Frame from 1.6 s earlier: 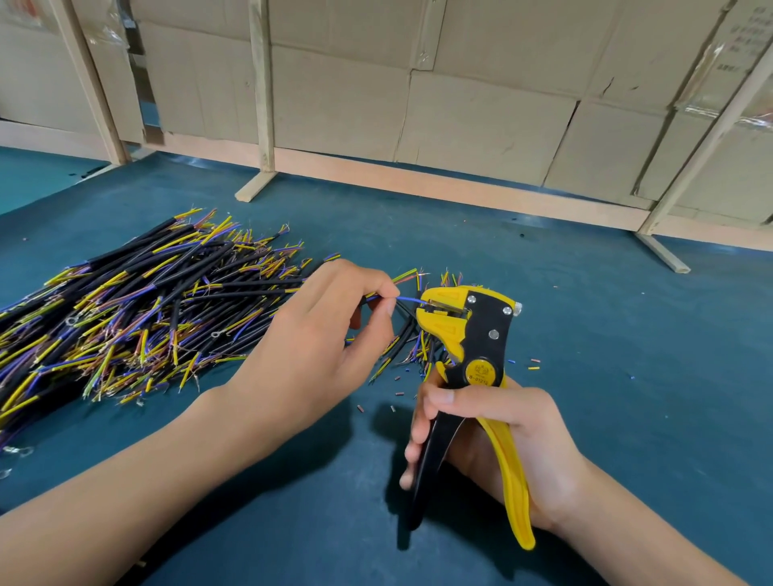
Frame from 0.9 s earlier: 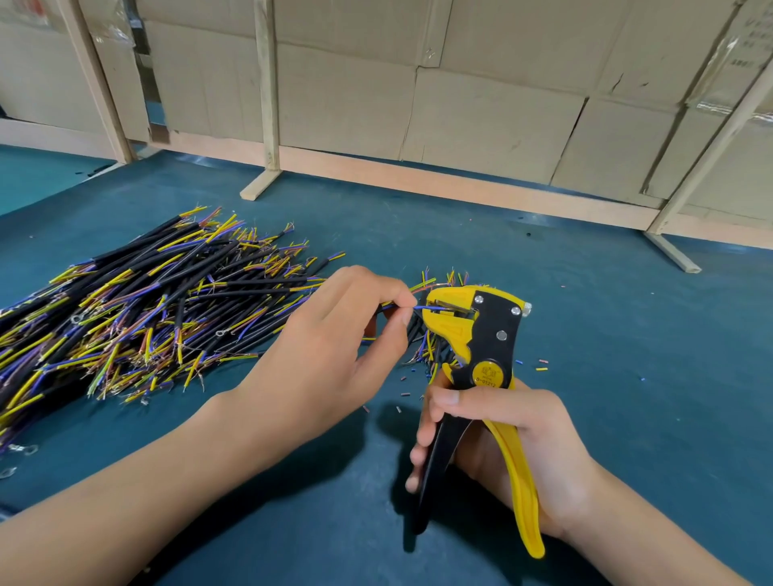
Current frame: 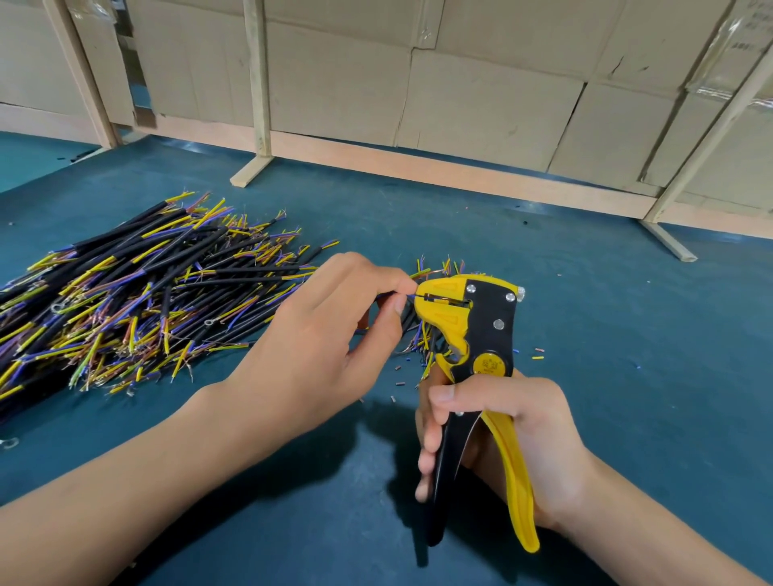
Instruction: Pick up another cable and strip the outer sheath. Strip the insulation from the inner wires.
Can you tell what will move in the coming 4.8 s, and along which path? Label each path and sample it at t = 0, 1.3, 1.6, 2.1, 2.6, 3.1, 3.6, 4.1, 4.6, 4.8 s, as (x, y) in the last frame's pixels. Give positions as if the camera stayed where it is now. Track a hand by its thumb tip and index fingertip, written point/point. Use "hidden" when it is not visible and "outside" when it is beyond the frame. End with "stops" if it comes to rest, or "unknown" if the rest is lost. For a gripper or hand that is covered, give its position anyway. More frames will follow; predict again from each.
yellow and black wire stripper: (488, 366) (500, 360) (517, 370) (528, 324) (513, 336) (549, 317) (564, 314) (565, 305) (588, 295) (569, 305)
short black three-wire cable: (382, 297) (412, 284) (295, 216) (414, 317) (475, 400) (484, 348) (513, 337) (484, 338) (484, 338) hidden
short black three-wire cable: hidden hidden (282, 337) (282, 337) (282, 337) (282, 337) (336, 331) (361, 287) (351, 309) (361, 294)
left hand: (387, 291)/(396, 282) (370, 294)/(398, 279) (272, 230)/(290, 221) (385, 291)/(451, 264) (491, 432)/(486, 441) (439, 345)/(483, 341) (336, 327)/(320, 317) (367, 262)/(371, 267) (358, 272)/(370, 272) (365, 274)/(371, 253)
right hand: (429, 412)/(430, 428) (435, 401)/(432, 417) (441, 403)/(442, 413) (472, 319)/(431, 324) (459, 366)/(429, 378) (479, 358)/(470, 336) (494, 323)/(503, 324) (516, 342)/(483, 327) (529, 317)/(522, 315) (498, 321)/(493, 322)

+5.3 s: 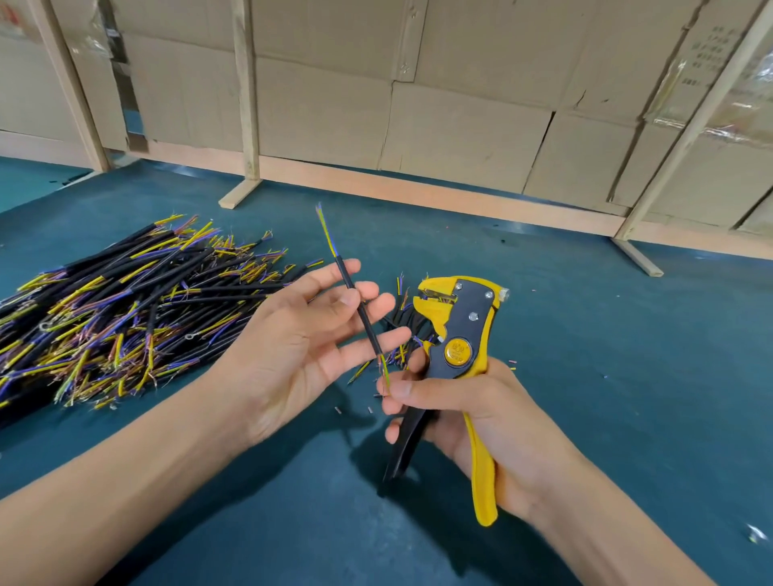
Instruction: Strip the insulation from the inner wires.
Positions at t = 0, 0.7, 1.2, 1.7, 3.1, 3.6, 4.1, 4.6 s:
yellow and black wire stripper: (458, 352) (438, 371) (436, 370) (436, 370) (511, 325) (510, 334) (468, 382) (461, 389)
short black three-wire cable: (359, 306) (371, 346) (372, 342) (369, 334) (318, 305) (349, 332) (336, 286) (342, 301)
left hand: (363, 298)/(371, 267) (366, 293)/(356, 246) (361, 292)/(358, 258) (342, 255)/(363, 262) (365, 295)/(379, 285) (409, 330)/(402, 329) (356, 285)/(351, 283) (367, 298)/(358, 301)
right hand: (385, 400)/(402, 378) (385, 458)/(387, 419) (389, 453)/(390, 419) (391, 456)/(390, 418) (442, 329)/(444, 337) (433, 358)/(454, 345) (399, 409)/(412, 419) (393, 415)/(405, 425)

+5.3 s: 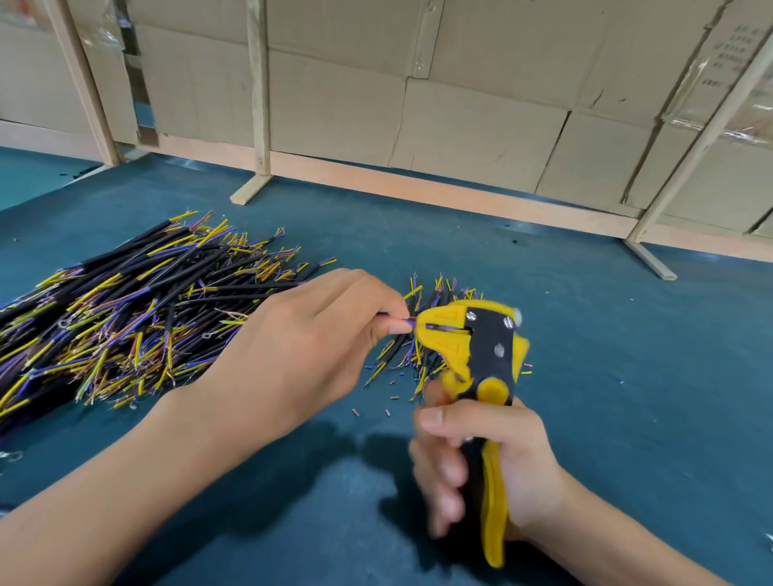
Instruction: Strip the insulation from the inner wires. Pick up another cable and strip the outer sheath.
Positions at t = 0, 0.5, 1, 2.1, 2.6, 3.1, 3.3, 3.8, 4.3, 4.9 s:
yellow and black wire stripper: (492, 391) (513, 385) (485, 390) (484, 393) (495, 387) (487, 396) (485, 395) (485, 391) stops
short black three-wire cable: (382, 314) (251, 225) (344, 305) (358, 318) (359, 316) (284, 303) (392, 330) (417, 323) stops
black cable with ring terminal: hidden hidden hidden hidden hidden hidden hidden (301, 291) (358, 281) (392, 302)
left hand: (398, 315)/(390, 314) (284, 222)/(285, 223) (388, 300)/(390, 298) (400, 312)/(404, 308) (394, 313)/(398, 309) (317, 267)/(336, 249) (415, 290)/(417, 274) (281, 316)/(272, 307) (349, 285)/(347, 282) (388, 300)/(390, 294)
right hand: (419, 422)/(451, 442) (438, 400)/(460, 422) (416, 402)/(426, 423) (418, 415)/(430, 435) (431, 416)/(455, 431) (420, 413)/(423, 425) (417, 407)/(420, 423) (415, 403)/(419, 414) (418, 405)/(421, 413) (422, 404)/(420, 415)

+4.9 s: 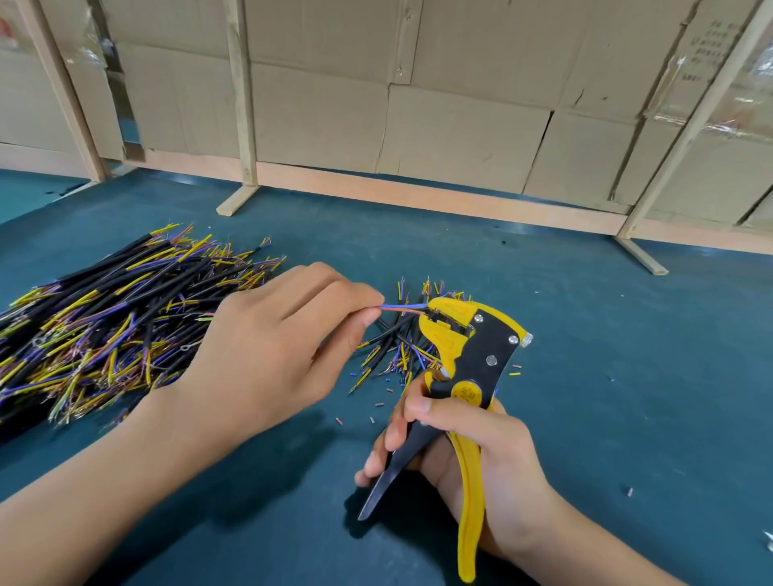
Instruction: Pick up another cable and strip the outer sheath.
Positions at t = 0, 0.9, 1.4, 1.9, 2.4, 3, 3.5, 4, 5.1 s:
yellow and black wire stripper: (466, 394) (483, 382) (481, 384) (482, 380) (457, 386) (463, 384) (473, 374) (463, 383) (456, 398)
black cable with ring terminal: (368, 308) (359, 349) (355, 367) (324, 339) (349, 351) (374, 325) (364, 314) (307, 260) (327, 254)
left hand: (363, 306)/(367, 299) (382, 343)/(398, 326) (398, 372)/(389, 362) (363, 311)/(373, 286) (356, 293)/(364, 256) (381, 321)/(395, 281) (404, 385)/(409, 358) (374, 310)/(375, 277) (386, 318)/(391, 293)
right hand: (398, 411)/(398, 422) (419, 369)/(388, 355) (414, 369)/(410, 380) (413, 366)/(410, 374) (377, 412)/(373, 392) (385, 411)/(386, 391) (404, 396)/(398, 374) (395, 403)/(408, 409) (395, 435)/(392, 425)

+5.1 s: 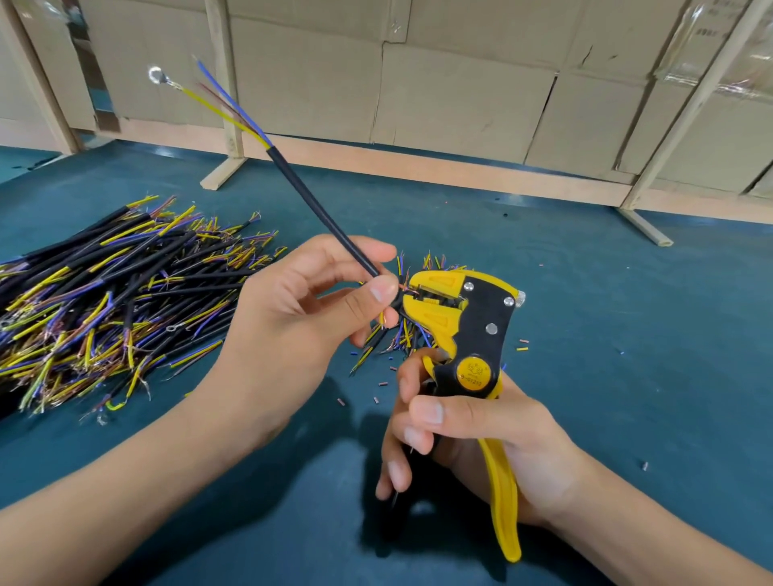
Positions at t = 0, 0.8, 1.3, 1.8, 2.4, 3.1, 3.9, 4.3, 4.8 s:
yellow and black wire stripper: (472, 373) (473, 373) (477, 376) (482, 379) (485, 366) (494, 356) (500, 359) (495, 355) (488, 350)
black cable with ring terminal: (324, 216) (323, 226) (320, 247) (320, 250) (321, 256) (296, 238) (308, 239) (286, 227) (355, 268)
left hand: (391, 288)/(397, 260) (396, 299)/(408, 273) (404, 312)/(416, 284) (405, 310)/(420, 277) (404, 307)/(412, 283) (372, 293)/(396, 282) (373, 302)/(383, 298) (370, 283)/(379, 264) (401, 335)/(416, 322)
right hand: (406, 415)/(401, 405) (409, 408)/(402, 407) (405, 412)/(421, 426) (397, 403)/(436, 430) (411, 390)/(456, 414) (430, 351)/(399, 361) (416, 361)/(420, 371) (421, 348)/(393, 356) (409, 351)/(399, 354)

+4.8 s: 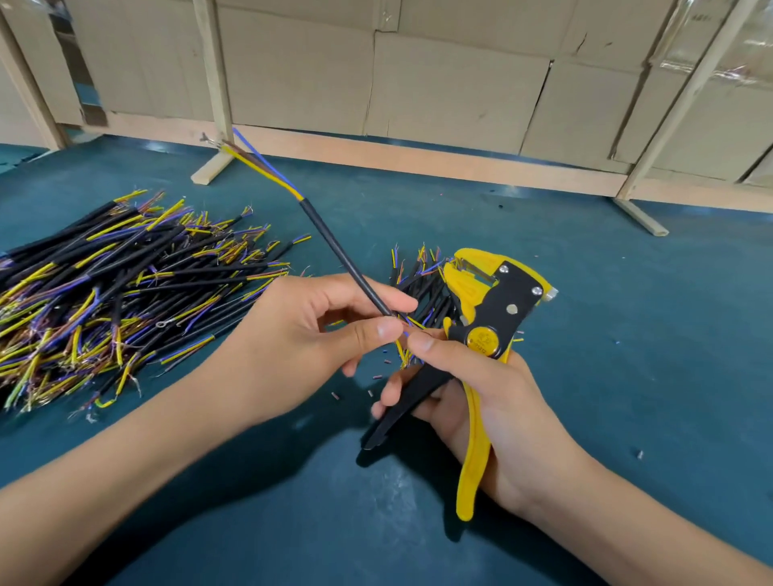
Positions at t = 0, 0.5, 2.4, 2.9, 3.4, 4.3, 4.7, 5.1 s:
yellow and black wire stripper: (482, 341) (475, 338) (472, 384) (480, 383) (481, 365) (473, 363) (474, 359) (473, 369)
black cable with ring terminal: (345, 260) (345, 283) hidden hidden (320, 277) (252, 205) (308, 241) (376, 305)
left hand: (393, 327)/(409, 314) (384, 326)/(391, 323) unknown
right hand: (402, 343)/(392, 347) (398, 343)/(381, 345) (387, 420)/(414, 444) (390, 419)/(430, 443) (403, 418)/(454, 430) (393, 380)/(408, 407) (397, 376)/(405, 404) (390, 388)/(402, 416)

